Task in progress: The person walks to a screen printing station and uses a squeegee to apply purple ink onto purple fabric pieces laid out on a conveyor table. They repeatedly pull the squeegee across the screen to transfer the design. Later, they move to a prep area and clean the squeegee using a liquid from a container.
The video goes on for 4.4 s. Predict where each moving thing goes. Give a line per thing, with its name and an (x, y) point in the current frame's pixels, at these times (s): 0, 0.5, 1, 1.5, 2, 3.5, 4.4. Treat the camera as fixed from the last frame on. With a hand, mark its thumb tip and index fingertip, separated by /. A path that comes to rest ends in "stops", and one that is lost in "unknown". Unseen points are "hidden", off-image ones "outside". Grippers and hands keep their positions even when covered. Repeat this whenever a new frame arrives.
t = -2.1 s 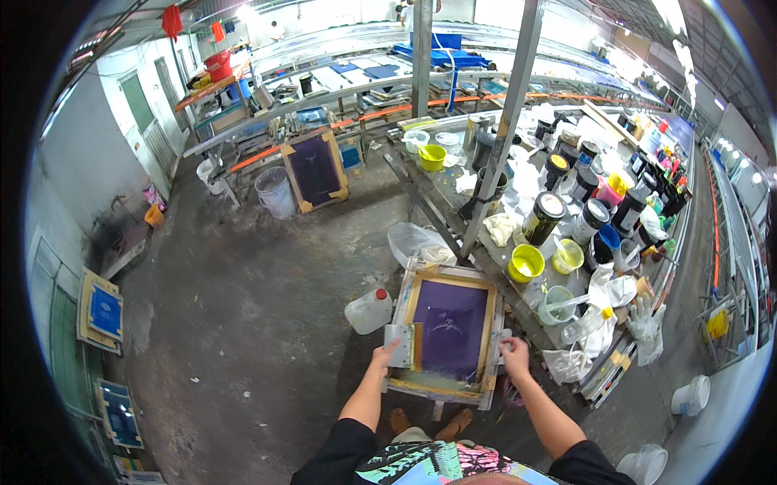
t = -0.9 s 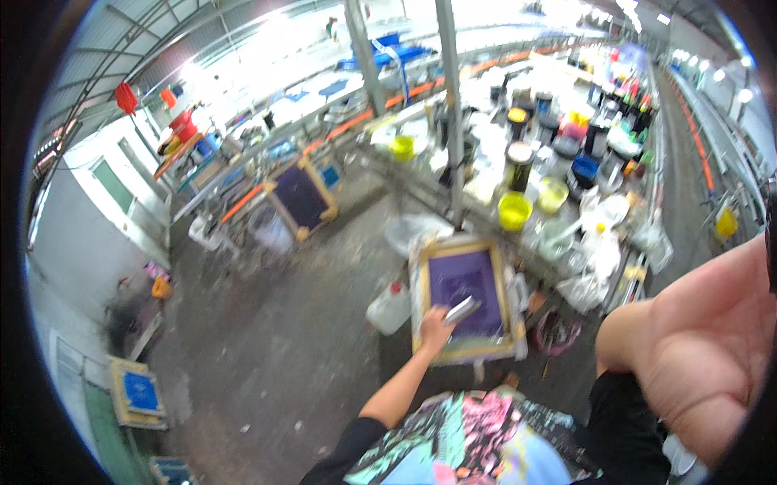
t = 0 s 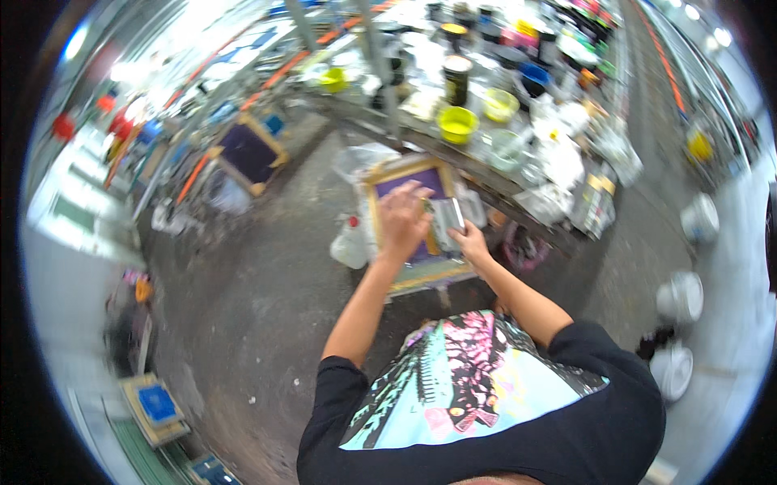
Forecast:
metal-handled squeegee with yellow blade: (446, 226) (555, 237) (597, 212) (509, 187) (402, 218) (430, 263) (428, 259)
translucent plastic tub of pale green ink: (505, 149) (505, 149) (500, 149) (430, 205) (372, 266) (336, 305) (382, 299)
white plastic spatula: (515, 143) (515, 143) (509, 143) (445, 194) (379, 256) (319, 306) (367, 297)
left hand: (427, 217)/(427, 195) (483, 198)/(466, 182) (501, 168)/(476, 158) (436, 230)/(403, 216) (391, 284)/(359, 262) (359, 322)/(338, 306) (399, 317)/(376, 301)
right hand: (448, 233)/(450, 227) (565, 249)/(564, 237) (606, 228)/(629, 206) (515, 202)/(509, 194) (410, 239)/(416, 229) (437, 255)/(425, 257) (427, 253)/(421, 248)

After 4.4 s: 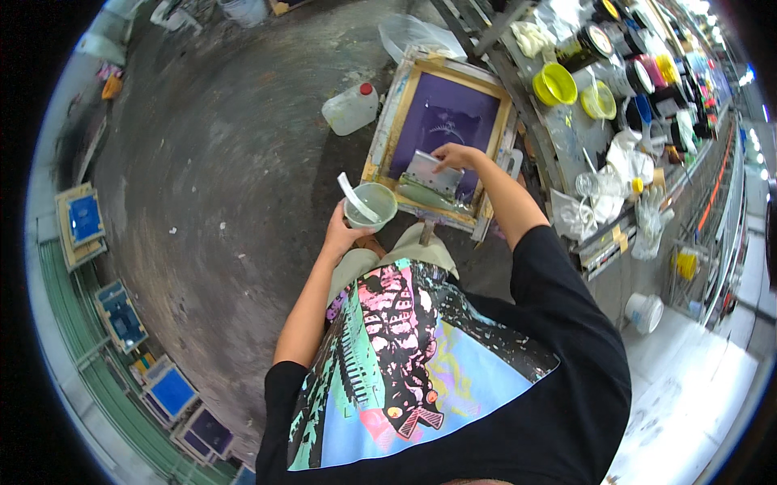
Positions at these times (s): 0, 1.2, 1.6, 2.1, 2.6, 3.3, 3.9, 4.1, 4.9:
metal-handled squeegee with yellow blade: (431, 179) (485, 150) (479, 154) (474, 156) (445, 174) (427, 196) (434, 177) (430, 177) (511, 148)
translucent plastic tub of pale green ink: (370, 207) (423, 141) (404, 135) (384, 142) (361, 145) (329, 172) (363, 196) (366, 203) (442, 163)
white plastic spatula: (356, 199) (411, 96) (392, 85) (367, 110) (333, 135) (300, 170) (346, 189) (351, 198) (427, 142)
left hand: (373, 230)/(355, 197) (441, 157)/(417, 112) (427, 153)/(398, 105) (410, 164)/(378, 117) (379, 172)/(348, 124) (344, 197)/(313, 160) (372, 217)/(353, 184) (373, 225)/(356, 194) (445, 189)/(436, 142)
right hand: (434, 174)/(429, 163) (490, 182)/(509, 160) (494, 180)/(493, 158) (505, 187)/(497, 164) (467, 186)/(459, 169) (439, 191)/(424, 187) (438, 178)/(437, 162) (430, 179)/(427, 164) (520, 178)/(536, 158)

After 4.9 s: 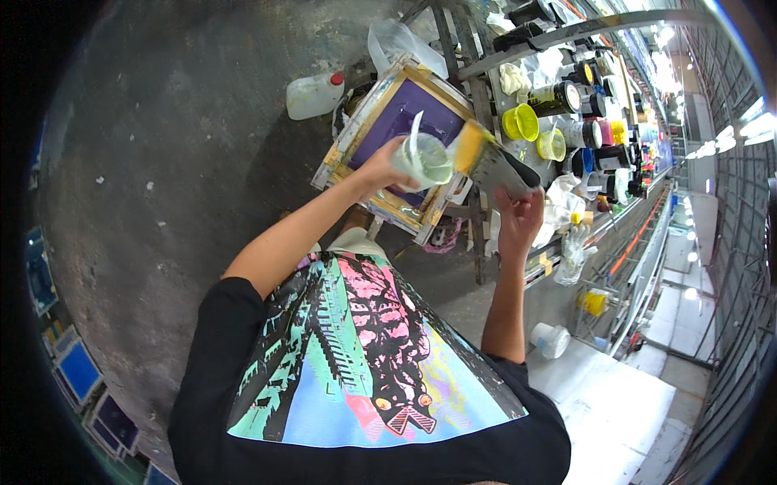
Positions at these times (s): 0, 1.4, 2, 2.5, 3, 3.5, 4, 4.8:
metal-handled squeegee with yellow blade: (494, 164) (507, 158) (498, 155) (470, 163) (395, 170) (363, 181) (395, 206) (403, 184)
translucent plastic tub of pale green ink: (422, 162) (410, 109) (412, 127) (417, 91) (360, 82) (301, 119) (341, 129) (334, 192)
white plastic spatula: (414, 139) (394, 89) (403, 116) (370, 92) (335, 70) (275, 114) (316, 117) (326, 178)
left hand: (418, 188)/(414, 142) (416, 146)/(395, 91) (417, 160)/(404, 104) (424, 125)/(410, 62) (370, 116)/(339, 69) (313, 150)/(285, 113) (345, 161)/(320, 114) (335, 216)/(326, 173)
right hand: (496, 191)/(513, 177) (507, 187)/(521, 175) (505, 179)/(522, 161) (478, 179)/(488, 165) (412, 184)/(410, 167) (379, 183)/(366, 177) (407, 213)/(403, 202) (415, 180)/(413, 176)

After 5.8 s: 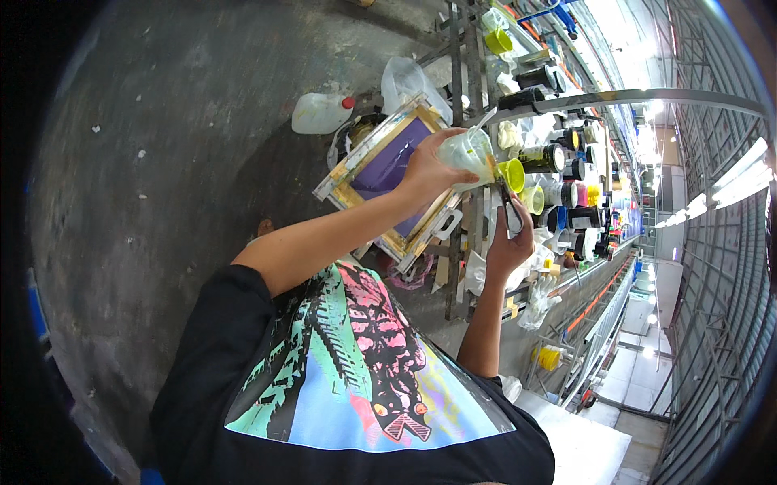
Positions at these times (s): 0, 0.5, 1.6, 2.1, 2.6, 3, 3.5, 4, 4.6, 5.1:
metal-handled squeegee with yellow blade: (506, 200) (503, 195) (507, 193) (482, 198) (493, 183) (468, 190) (455, 204) (383, 181) (349, 207) (389, 218)
translucent plastic tub of pale green ink: (469, 158) (459, 146) (440, 153) (470, 124) (434, 172) (448, 140) (430, 95) (318, 121) (301, 136) (311, 138)
white plastic spatula: (480, 125) (464, 113) hidden hidden (416, 154) (431, 128) (404, 82) (289, 117) (272, 135) (280, 136)
left hand: (475, 181)/(463, 135) (467, 172)/(453, 121) (438, 183)/(432, 128) (464, 155)/(465, 98) (429, 199)/(421, 146) (447, 173)/(434, 120) (427, 131)/(411, 83) (324, 152)/(297, 108) (306, 166)/(278, 124) (314, 171)/(287, 126)
right hand: (502, 213)/(514, 201) (513, 220)/(517, 201) (508, 210)/(518, 202) (482, 211)/(490, 205) (501, 195)/(497, 191) (480, 197)/(476, 189) (460, 209)/(459, 202) (386, 193)/(390, 180) (356, 222)/(354, 204) (397, 223)/(383, 215)

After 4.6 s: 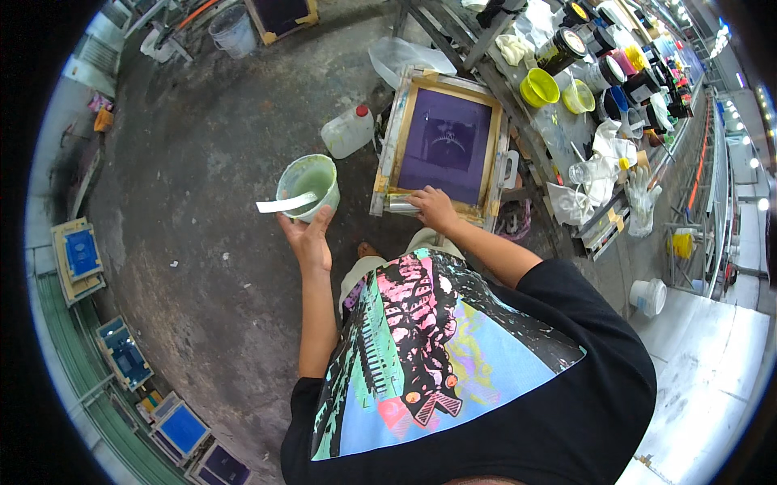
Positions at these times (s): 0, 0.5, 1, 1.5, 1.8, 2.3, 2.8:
metal-handled squeegee with yellow blade: (404, 205) (448, 194) (428, 201) (438, 170) (476, 128) (479, 133) (481, 143)
translucent plastic tub of pale green ink: (308, 188) (315, 186) (348, 187) (381, 205) (426, 157) (438, 127) (396, 116)
white plastic spatula: (285, 204) (289, 202) (324, 195) (364, 203) (407, 141) (423, 110) (379, 112)
left hand: (326, 209)/(287, 191) (333, 209)/(292, 189) (362, 214)/(328, 187) (390, 226)/(363, 196) (433, 178)/(410, 142) (454, 139)/(422, 108) (414, 143)/(375, 107)
right hand: (419, 214)/(407, 200) (457, 194)/(441, 194) (443, 211)/(438, 202) (448, 167)/(445, 161) (486, 147)/(488, 134) (491, 150)/(489, 132) (501, 156)/(489, 139)

